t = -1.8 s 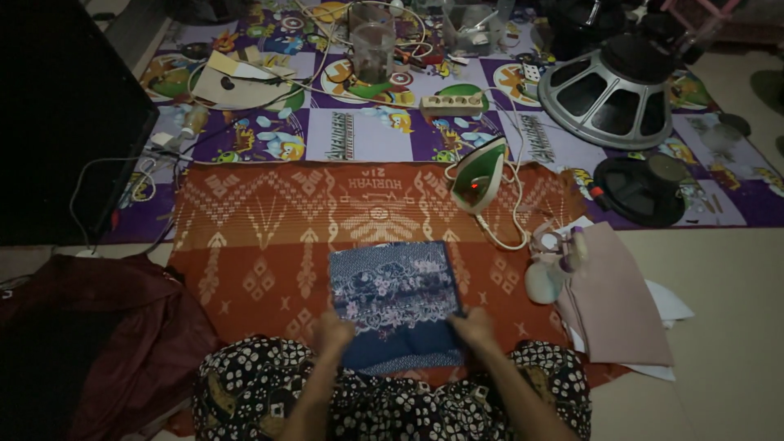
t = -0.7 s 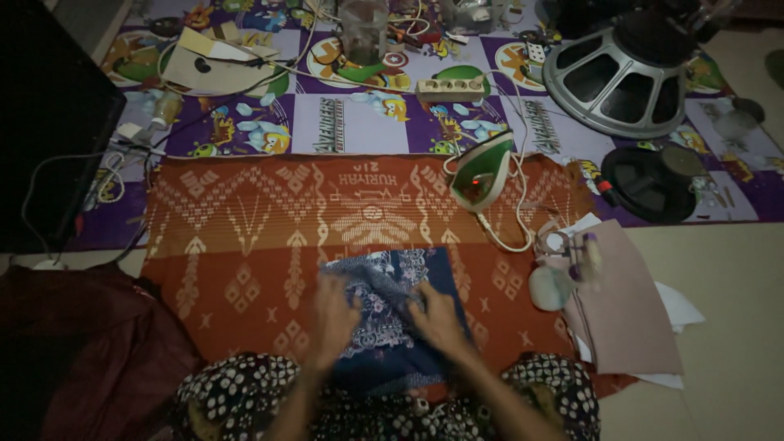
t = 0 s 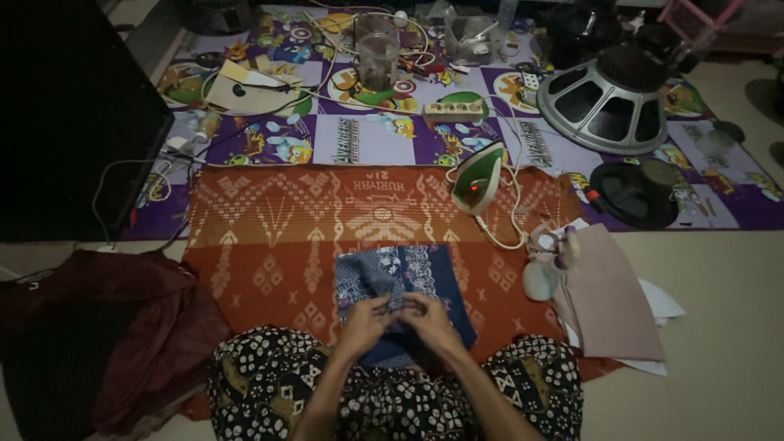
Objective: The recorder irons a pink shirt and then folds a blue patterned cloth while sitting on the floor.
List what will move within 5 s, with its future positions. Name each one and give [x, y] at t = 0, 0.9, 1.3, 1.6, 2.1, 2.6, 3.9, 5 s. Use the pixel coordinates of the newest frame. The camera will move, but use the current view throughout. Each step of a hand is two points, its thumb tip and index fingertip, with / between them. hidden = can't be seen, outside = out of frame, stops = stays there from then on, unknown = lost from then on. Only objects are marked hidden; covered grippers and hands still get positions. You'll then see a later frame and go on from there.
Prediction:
blue patterned cloth: [399, 300] [397, 313] [396, 306] [399, 307] [397, 300] [359, 227] [350, 141] [358, 245]
left hand: [397, 315]/[396, 295] [372, 295]/[369, 285] [337, 264]/[338, 251] [356, 310]/[358, 286] [355, 281]/[351, 267] [312, 225]/[319, 199] [305, 163]/[310, 152] [300, 317]/[300, 323]
right hand: [399, 312]/[397, 300] [438, 299]/[435, 292] [431, 323]/[434, 311] [453, 291]/[446, 296] [460, 283]/[456, 273] [453, 235]/[444, 223] [447, 182]/[438, 165] [458, 306]/[448, 299]

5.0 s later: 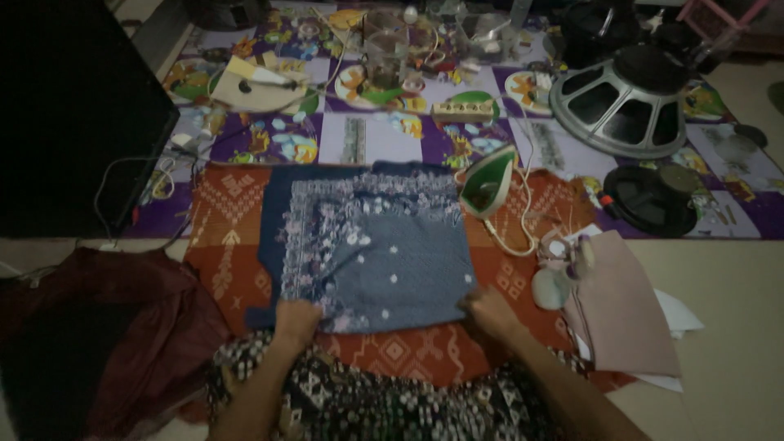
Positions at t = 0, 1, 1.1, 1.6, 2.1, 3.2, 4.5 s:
blue patterned cloth: [368, 249] [371, 260] [370, 263] [379, 264] [371, 270] [374, 251] [373, 249]
left hand: [307, 321]/[307, 327] [306, 360]/[303, 352] [312, 348]/[308, 340] [294, 277]/[274, 270] [292, 257]/[279, 257] [286, 194]/[274, 195] [277, 171]/[271, 168]
right hand: [469, 313]/[458, 306] [477, 349]/[476, 344] [468, 348]/[481, 344] [465, 270]/[479, 262] [443, 250]/[444, 227] [441, 195]/[444, 184] [414, 173]/[434, 161]

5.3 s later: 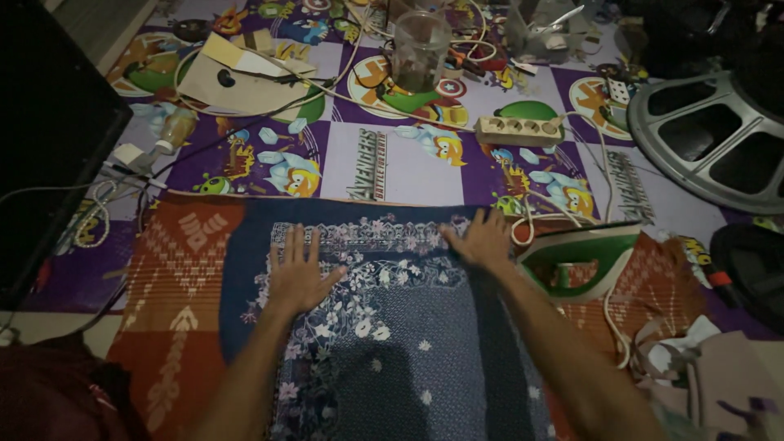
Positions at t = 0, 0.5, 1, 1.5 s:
left hand: [345, 266]/[313, 228] [346, 268]/[313, 228] [360, 286]/[329, 247] [354, 318]/[344, 275]
right hand: [441, 227]/[482, 208] [408, 276]/[428, 240] [415, 295]/[427, 252] [434, 313]/[438, 271]

